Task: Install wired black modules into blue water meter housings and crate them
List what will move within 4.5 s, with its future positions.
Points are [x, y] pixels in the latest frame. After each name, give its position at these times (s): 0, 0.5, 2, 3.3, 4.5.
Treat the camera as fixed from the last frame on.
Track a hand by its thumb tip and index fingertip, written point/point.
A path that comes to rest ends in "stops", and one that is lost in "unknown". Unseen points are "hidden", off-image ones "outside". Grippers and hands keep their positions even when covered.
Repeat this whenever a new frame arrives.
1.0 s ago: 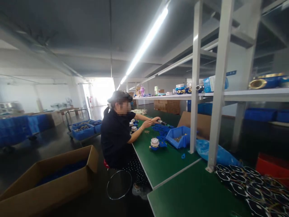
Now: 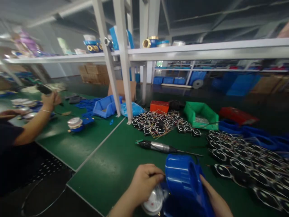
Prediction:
blue plastic meter housing: [185, 187] [174, 191] [170, 186] [167, 197] [163, 200]
water meter body with white dial: [154, 201] [158, 207] [154, 196] [154, 195] [163, 213]
left hand: [163, 176]/[167, 179] [173, 186]/[171, 192] [158, 172]/[160, 161] [149, 187]/[157, 178] [163, 190]/[154, 160]
right hand: [195, 176]/[189, 178] [187, 178]/[181, 177] [174, 169]/[175, 175] [182, 168]/[181, 176] [182, 193]/[176, 180]

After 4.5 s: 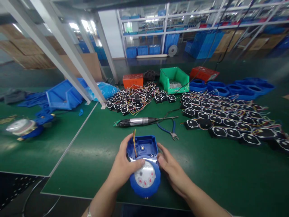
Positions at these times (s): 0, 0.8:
right hand: [159, 155]/[156, 144] [154, 162]/[156, 143]

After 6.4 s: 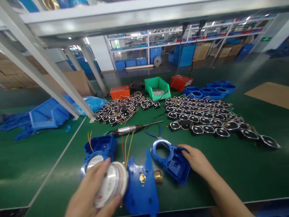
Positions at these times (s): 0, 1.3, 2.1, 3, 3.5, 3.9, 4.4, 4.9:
blue plastic meter housing: [172, 160] [184, 147] [159, 162] [150, 161] [148, 161] [148, 169] [149, 177] [148, 176]
water meter body with white dial: hidden [145, 175] [139, 177] [136, 175] [136, 175] [136, 175] [138, 177] [137, 175]
right hand: [183, 150]/[177, 146] [190, 143]/[183, 142] [172, 143]/[164, 144] [161, 141]/[155, 143] [155, 147]/[160, 146] [153, 144]/[156, 150] [151, 149]/[157, 156] [153, 148]/[156, 156]

